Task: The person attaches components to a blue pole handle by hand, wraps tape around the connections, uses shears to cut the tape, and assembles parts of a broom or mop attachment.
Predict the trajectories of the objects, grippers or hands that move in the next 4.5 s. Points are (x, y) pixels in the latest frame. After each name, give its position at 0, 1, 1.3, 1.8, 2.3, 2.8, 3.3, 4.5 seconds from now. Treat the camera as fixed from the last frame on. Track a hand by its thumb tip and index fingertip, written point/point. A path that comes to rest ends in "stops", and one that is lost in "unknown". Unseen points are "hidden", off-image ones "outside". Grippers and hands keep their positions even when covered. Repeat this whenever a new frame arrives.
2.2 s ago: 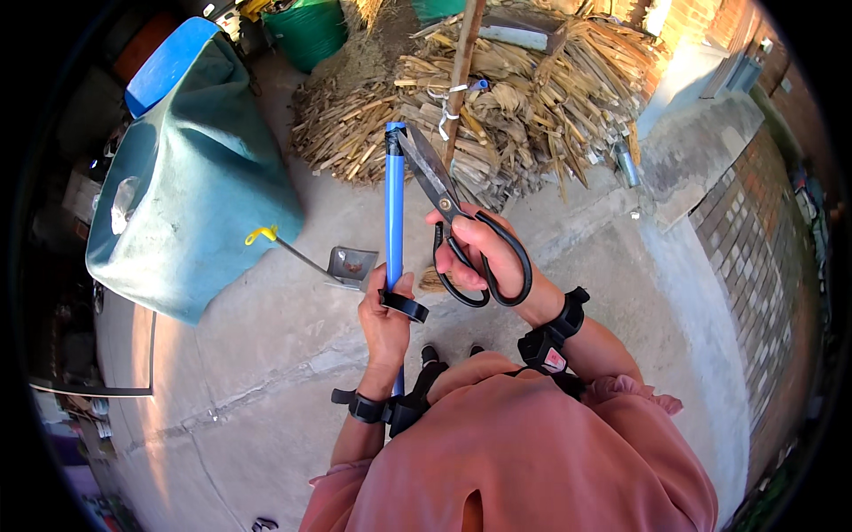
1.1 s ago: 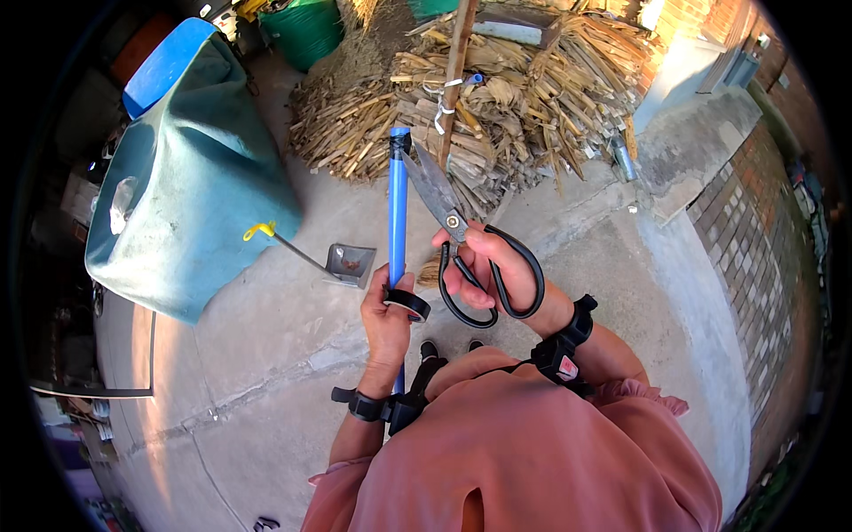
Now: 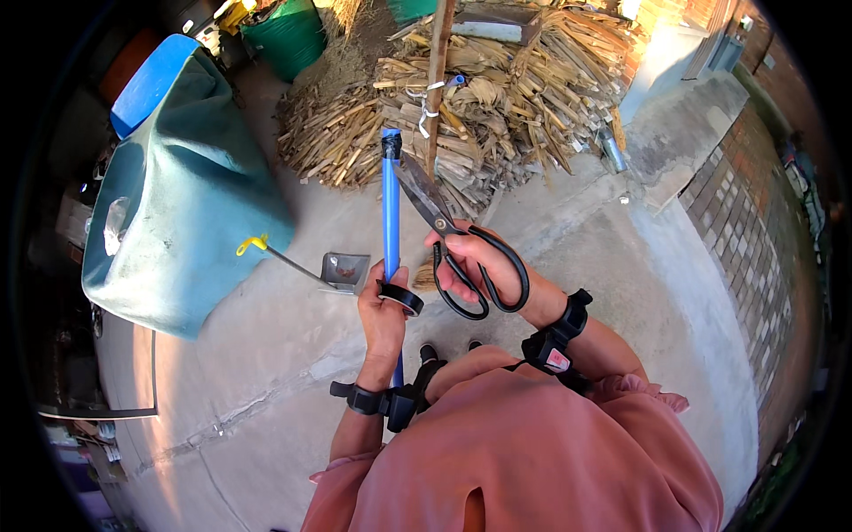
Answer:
black-handled shears: (449, 237) (441, 231) (439, 219) (435, 221) (438, 219) (441, 218) (451, 211) (459, 234)
right hand: (455, 235)/(431, 243) (452, 220)/(421, 234) (433, 223)/(427, 231) (432, 229)/(419, 224) (449, 211)/(415, 225) (451, 211)/(418, 227) (445, 225)/(447, 236) (466, 242)/(441, 243)

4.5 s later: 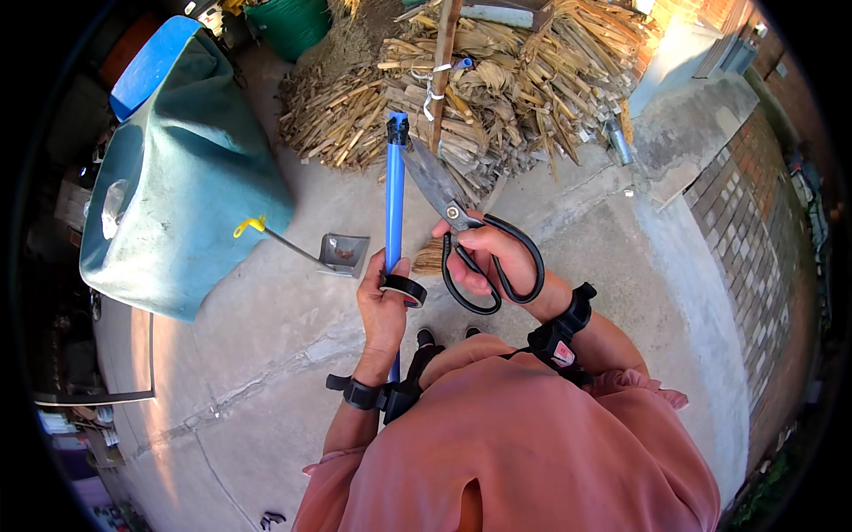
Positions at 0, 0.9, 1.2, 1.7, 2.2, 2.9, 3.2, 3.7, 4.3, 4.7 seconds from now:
blue pole with brush head: (393, 230) (339, 230) (368, 194) (375, 179) (355, 222) (332, 264) (345, 266) (332, 255) (326, 249) (319, 244)
black-handled shears: (461, 225) (534, 122) (522, 49) (510, 61) (492, 57) stops
black tape roll: (402, 289) (326, 276) (353, 240) (360, 222) (336, 264) (318, 299) (331, 300) (316, 294) (320, 292) (314, 286)
scrap of black tape: (397, 132) (360, 160) (393, 133) (397, 115) (398, 159) (396, 207) (409, 229) (440, 186) (342, 186) (337, 178)
left hand: (405, 262)/(401, 252) (334, 254)/(344, 248) (362, 220)/(367, 215) (370, 198)/(376, 199) (351, 251)/(361, 247) (326, 285)/(322, 265) (330, 287)/(327, 263) (326, 278)/(329, 269) (327, 275)/(323, 259) (317, 268)/(307, 252)
right hand: (467, 234)/(441, 234) (529, 117)/(534, 101) (517, 48)/(526, 40) (512, 49)/(512, 47) (402, 165)/(391, 159) (387, 205)/(399, 216) (410, 250)/(416, 258) (447, 187)/(427, 178) (331, 189)/(333, 189) (332, 176)/(331, 184)

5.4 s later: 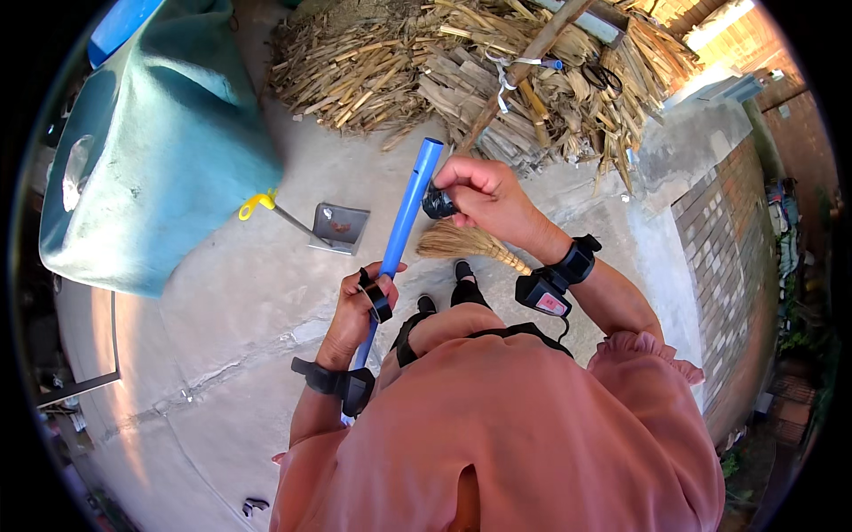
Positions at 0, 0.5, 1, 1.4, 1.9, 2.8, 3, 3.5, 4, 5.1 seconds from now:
blue pole with brush head: (397, 243) (377, 235) (372, 217) (378, 206) (360, 208) (349, 203) (347, 203) (352, 223) (453, 285) (671, 435)
black tape roll: (374, 297) (355, 293) (361, 277) (371, 275) (362, 270) (362, 264) (359, 263) (364, 272) (440, 330) (657, 438)
scrap of black tape: (438, 202) (459, 190) (444, 218) (408, 233) (397, 240) (384, 243) (384, 244) (459, 210) (568, 302) hidden
left hand: (383, 270)/(401, 268) (373, 268)/(390, 264) (374, 250)/(387, 244) (404, 246)/(390, 226) (389, 242)/(386, 244) (378, 230)/(375, 227) (375, 232)/(370, 229) (379, 255)/(373, 261) (467, 320)/(459, 321) (655, 446)/(654, 441)
right hand: (441, 222)/(429, 228) (455, 180)/(445, 175) (437, 212)/(435, 214) (398, 217)/(399, 211) (406, 231)/(394, 230) (388, 240)/(376, 229) (388, 239)/(381, 240) (456, 207)/(446, 206) (570, 301)/(562, 304) (591, 525)/(592, 522)

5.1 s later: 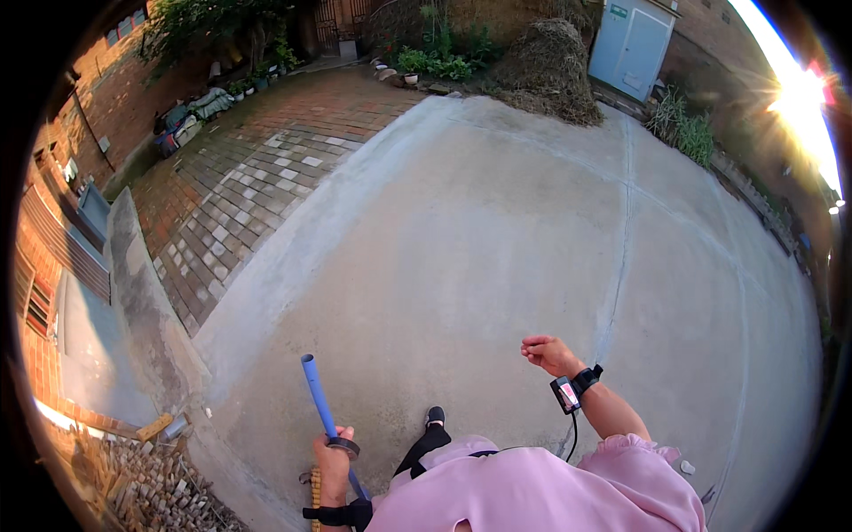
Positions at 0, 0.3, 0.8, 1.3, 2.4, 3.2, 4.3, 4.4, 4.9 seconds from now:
blue pole with brush head: (325, 414) (389, 313) (428, 192) (431, 139) (451, 116) (469, 129) (420, 405) (405, 439) outside
black tape roll: (342, 446) (388, 342) (431, 214) (434, 152) (463, 122) (489, 148) (448, 383) (434, 416) outside
left hand: (354, 436)/(351, 440) (399, 332)/(394, 336) (441, 210)/(437, 211) (444, 152)/(440, 152) (465, 120)/(462, 123) (482, 143)/(483, 147) (447, 385)/(431, 394) (438, 420)/(417, 430) outside
right hand: (534, 350)/(528, 349) (578, 334)/(575, 339) (584, 226)/(582, 229) (601, 234)/(599, 235) (510, 100)/(509, 103) (460, 108)/(457, 116) (397, 400)/(413, 412) (380, 440)/(394, 452) outside

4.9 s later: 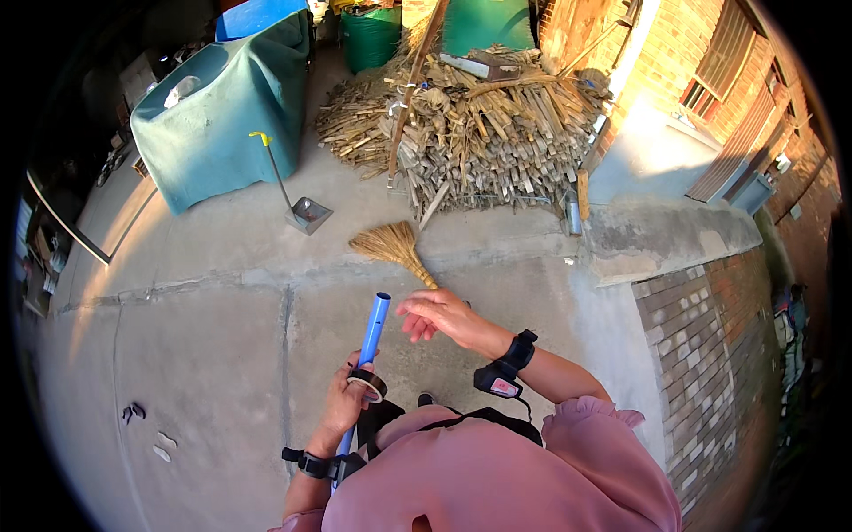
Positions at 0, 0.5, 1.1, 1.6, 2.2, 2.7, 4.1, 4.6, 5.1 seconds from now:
blue pole with brush head: (369, 346) (303, 227) (319, 153) (329, 117) (334, 103) (328, 98) (327, 106) (318, 122) (322, 129)
black tape roll: (366, 384) (294, 254) (304, 166) (315, 128) (315, 115) (311, 112) (312, 119) (299, 133) (305, 139)
blue end cap with hanging loop: hidden (404, 76) (413, 82) (420, 77) (327, 39) (319, 43) (312, 54) (303, 59) (305, 72)
left hand: (372, 373)/(380, 361) (299, 238)/(312, 240) (312, 157)/(322, 162) (322, 115)/(330, 129) (324, 105)/(331, 113) (318, 101)/(327, 108) (313, 112)/(323, 116) (299, 127)/(312, 130) (304, 133)/(318, 136)
right hand: (411, 307)/(402, 317) (413, 155)/(412, 159) (431, 95)/(432, 93) (437, 95)/(437, 91) (353, 56)/(354, 58) (342, 55)/(345, 58) (341, 74)/(343, 75) (342, 96)/(340, 90) (344, 107)/(342, 104)

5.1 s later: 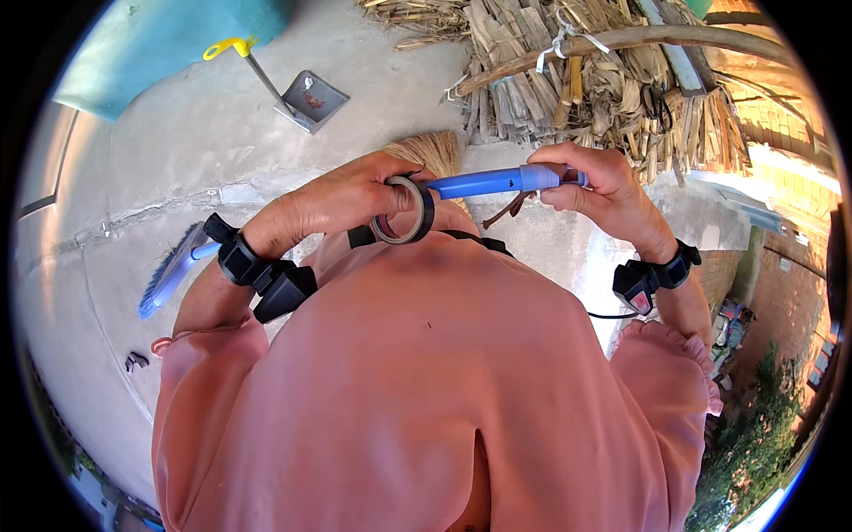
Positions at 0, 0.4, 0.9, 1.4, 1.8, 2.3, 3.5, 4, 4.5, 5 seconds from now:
blue pole with brush head: (450, 188) (429, 180) (387, 144) (398, 136) (377, 139) (325, 135) (290, 125) (274, 129) (281, 136) (360, 163)
black tape roll: (402, 210) (383, 202) (347, 175) (361, 165) (343, 172) (294, 176) (259, 161) (244, 160) (250, 158) (321, 189)
blue end cap with hanging loop: (550, 177) (519, 156) (467, 100) (438, 112) (436, 96) (387, 71) (330, 52) (314, 66) (337, 78) (441, 131)
left hand: (404, 204)/(430, 188) (389, 196)/(410, 192) (377, 160)/(391, 170) (364, 157)/(391, 159) (348, 167)/(376, 166) (299, 160)/(324, 164) (283, 136)/(304, 149) (265, 134)/(286, 151) (274, 138)/(294, 153) (345, 179)/(357, 182)
right hand: (545, 200)/(533, 165) (547, 176)/(531, 106) (588, 456)/(425, 346) (750, 305)/(380, 7) unknown

